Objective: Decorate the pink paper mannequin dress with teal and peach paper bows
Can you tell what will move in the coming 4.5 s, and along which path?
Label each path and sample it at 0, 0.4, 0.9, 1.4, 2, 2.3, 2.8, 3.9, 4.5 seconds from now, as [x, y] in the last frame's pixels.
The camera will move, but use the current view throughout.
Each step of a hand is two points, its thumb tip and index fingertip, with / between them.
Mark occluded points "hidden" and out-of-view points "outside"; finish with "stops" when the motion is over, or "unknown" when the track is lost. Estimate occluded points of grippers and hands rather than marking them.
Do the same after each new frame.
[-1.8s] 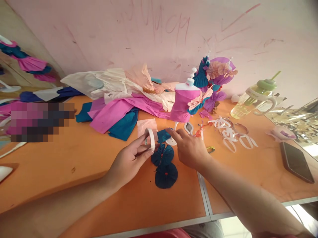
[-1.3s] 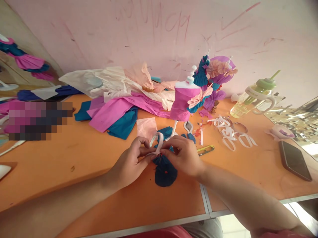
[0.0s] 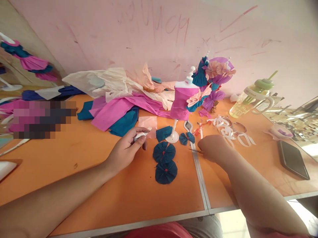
white tape roll: [141, 136] [144, 139] [146, 142] [150, 146] [138, 146] [131, 142] stops
yellow thread snips: [198, 151] [175, 143] [163, 143] [162, 147] [160, 154] [159, 155] [197, 152] hidden hidden
left hand: [146, 136]/[148, 133] [148, 140]/[150, 134] [150, 144]/[153, 138] [155, 149]/[155, 140] [149, 150]/[151, 140] [151, 150]/[151, 151] [152, 146]/[157, 143] [144, 139]/[163, 140] [148, 141]/[158, 142]
right hand: [210, 153]/[206, 155] [172, 144]/[170, 142] [164, 144]/[165, 146] [161, 147]/[164, 148] [160, 158]/[167, 150] [160, 159]/[168, 150] [200, 157]/[204, 152] [169, 148]/[164, 140] [169, 141]/[167, 141]

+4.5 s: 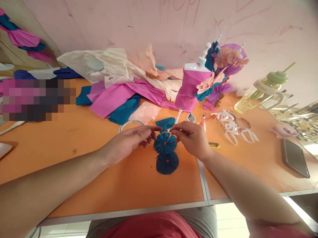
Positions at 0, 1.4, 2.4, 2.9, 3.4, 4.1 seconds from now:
teal pleated paper rosette: [165, 143] [164, 144] [156, 139] [147, 153] [156, 147] [161, 142]
left hand: [151, 130]/[161, 132] [159, 153]/[163, 147] [153, 140]/[154, 136] unknown
right hand: [173, 131]/[171, 132] [170, 147]/[165, 146] [162, 144]/[156, 137] [158, 157]/[148, 144] [158, 153]/[156, 140] [161, 142]/[162, 137]

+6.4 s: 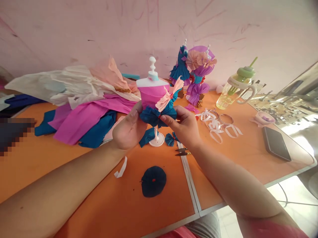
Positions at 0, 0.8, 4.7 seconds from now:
teal pleated paper rosette: [158, 117] [159, 119] [169, 107]
left hand: [134, 107]/[154, 108] [157, 120]/[156, 102] [142, 159]/[145, 156]
right hand: [160, 116]/[165, 118] [161, 116]/[171, 114] unknown

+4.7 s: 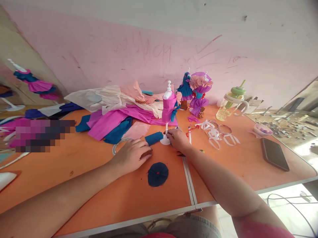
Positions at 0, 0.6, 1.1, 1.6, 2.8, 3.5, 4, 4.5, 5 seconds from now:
white tape roll: [121, 147] [121, 147] [128, 147] hidden [145, 140] [143, 148] [140, 141] [140, 138] [142, 139]
yellow thread snips: [183, 155] [183, 155] [183, 155] [183, 155] [183, 155] [183, 155] [181, 151] [179, 148] [154, 145]
left hand: [150, 153]/[152, 153] [155, 164]/[155, 161] [125, 152]/[128, 150] unknown

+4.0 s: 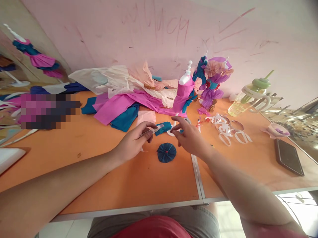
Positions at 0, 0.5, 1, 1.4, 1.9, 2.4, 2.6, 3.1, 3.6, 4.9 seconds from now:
white tape roll: [151, 130] [151, 127] [154, 128] [158, 132] [150, 135] [144, 138] [143, 141] [135, 134] stops
yellow thread snips: [193, 145] [190, 142] [166, 136] [164, 134] [166, 132] [161, 146] [158, 148] [186, 155] [187, 158] [187, 158]
left hand: [154, 131]/[156, 129] [151, 128]/[153, 125] [153, 131]/[155, 126] [156, 135]/[158, 129] [155, 138]/[154, 131] [156, 139]/[154, 142] [156, 143]/[154, 146] [158, 137]/[162, 138] unknown
right hand: [176, 131]/[171, 125] [192, 145]/[192, 145] [166, 135]/[167, 140] [164, 136]/[164, 140] [167, 133]/[169, 137] [160, 150]/[166, 143] [159, 153]/[165, 145] [190, 155]/[192, 152] [167, 144]/[161, 139] [169, 144]/[167, 145]

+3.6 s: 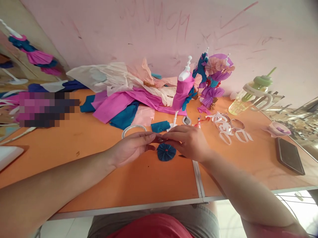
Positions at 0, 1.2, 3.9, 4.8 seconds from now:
teal pleated paper rosette: [166, 151] [166, 151] [194, 112] [188, 93]
right hand: [167, 142]/[160, 138] [169, 143]/[167, 144] [196, 115]/[197, 117] [190, 92]/[193, 91]

